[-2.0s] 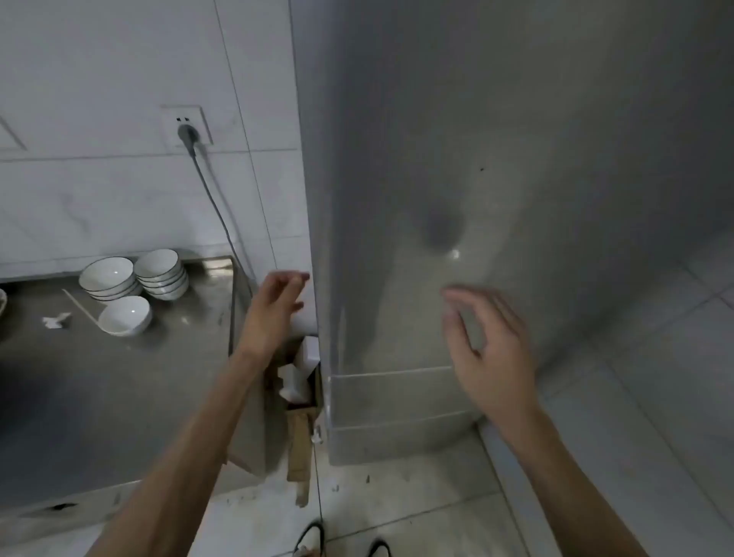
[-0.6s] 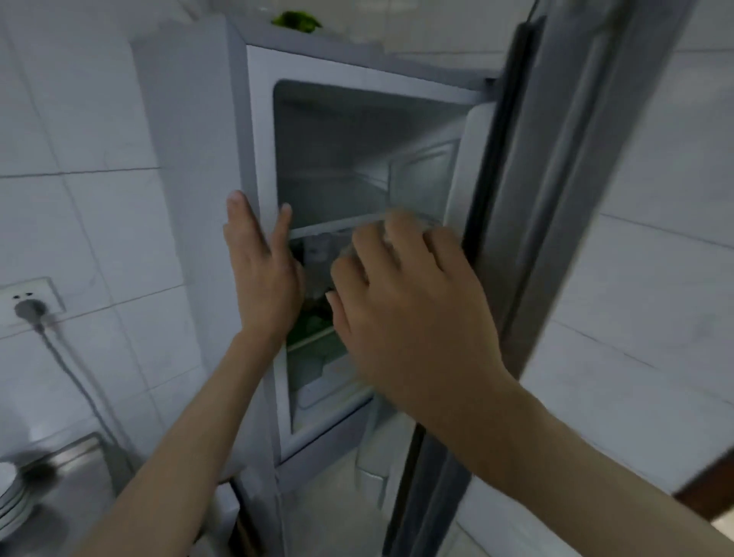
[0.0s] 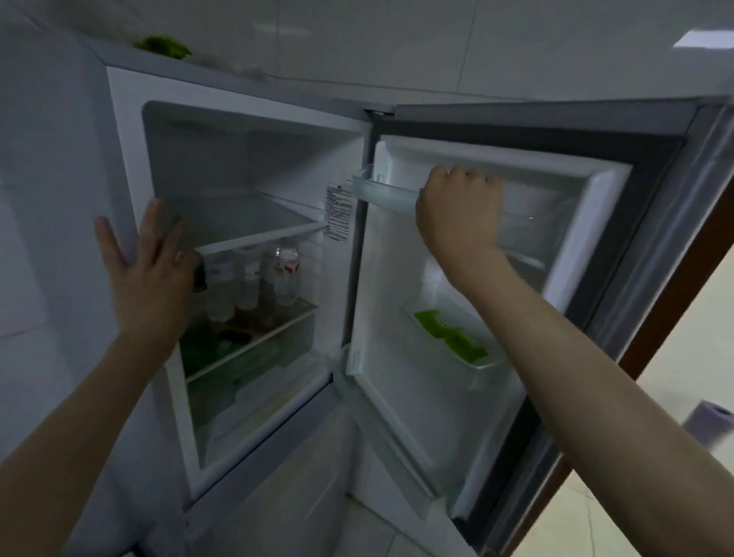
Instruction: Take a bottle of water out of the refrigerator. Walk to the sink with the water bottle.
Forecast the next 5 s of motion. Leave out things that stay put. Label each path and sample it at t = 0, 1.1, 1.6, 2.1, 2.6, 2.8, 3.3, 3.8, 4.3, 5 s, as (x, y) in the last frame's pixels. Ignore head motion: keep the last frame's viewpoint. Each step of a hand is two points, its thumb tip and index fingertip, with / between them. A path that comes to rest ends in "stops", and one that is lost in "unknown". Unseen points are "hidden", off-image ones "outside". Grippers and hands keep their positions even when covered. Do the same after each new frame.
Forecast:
silver refrigerator door: (505, 310) (485, 267) (460, 241) (446, 229) (469, 238) (461, 249) (392, 347) hidden hidden hidden
clear water bottle with white cap and red-and-white label: (287, 273) (287, 273) (293, 265) (288, 269) (310, 279) (296, 327) (224, 491) outside hidden hidden
left hand: (166, 259)/(172, 260) (219, 283)/(216, 274) (303, 267)/(292, 256) (304, 258)/(276, 251) (326, 278)/(303, 267) (306, 315)/(295, 311) (242, 470)/(224, 465) outside unknown
right hand: (444, 194)/(448, 198) (467, 182)/(489, 200) (409, 168)/(420, 195) (414, 170)/(421, 196) (410, 174)/(420, 196) (409, 190)/(422, 189) (330, 511)/(339, 514) outside unknown

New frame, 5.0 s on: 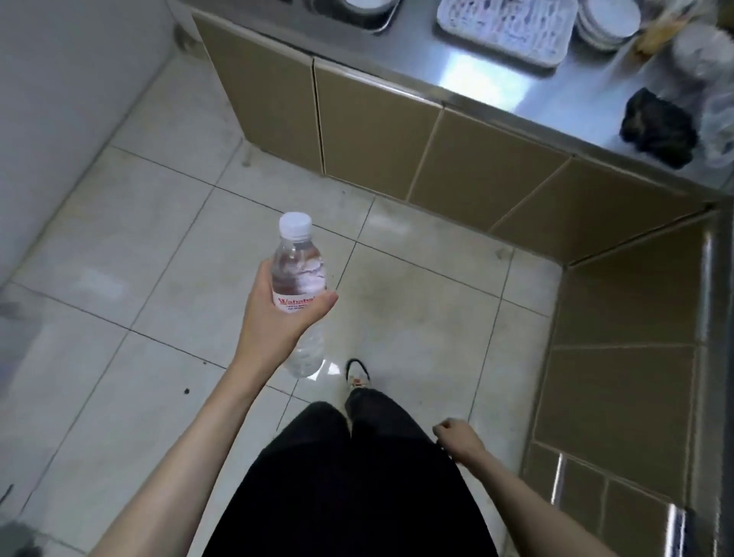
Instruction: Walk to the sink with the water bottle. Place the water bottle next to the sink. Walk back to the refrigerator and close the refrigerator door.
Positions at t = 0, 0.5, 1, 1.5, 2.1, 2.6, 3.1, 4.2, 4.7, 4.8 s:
clear water bottle with white cap and red-and-white label: (299, 295) (188, 67) outside outside outside outside outside hidden hidden hidden
left hand: (331, 295)/(303, 262) (212, 57)/(193, 55) outside outside outside outside (260, 28)/(256, 33) (412, 415)/(408, 406) outside outside
right hand: (440, 436)/(442, 448) (329, 161)/(332, 173) (345, 102)/(342, 103) outside outside/(233, 8) (237, 18)/(230, 22) (213, 110)/(205, 97) (228, 421)/(232, 413) outside outside

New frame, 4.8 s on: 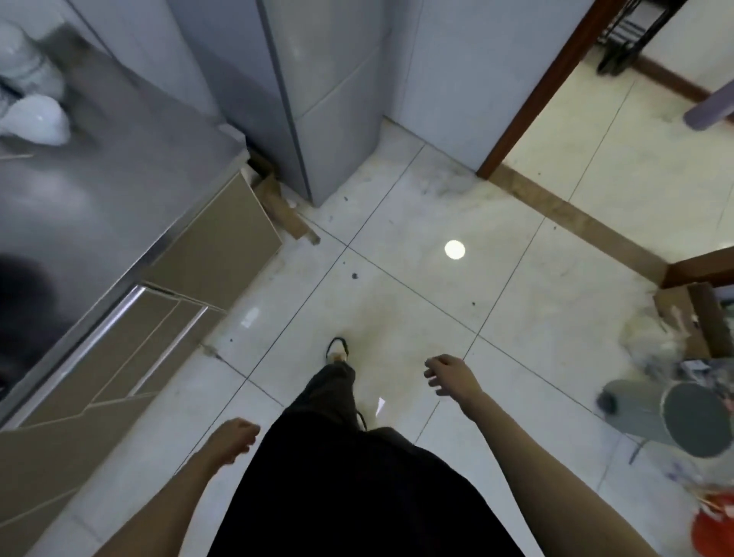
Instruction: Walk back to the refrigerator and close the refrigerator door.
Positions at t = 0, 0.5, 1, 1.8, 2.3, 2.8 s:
left hand: (256, 433)/(257, 441) (338, 176)/(337, 185) outside outside outside outside
right hand: (430, 363)/(426, 370) (479, 247)/(477, 251) (551, 70)/(545, 78) outside outside outside

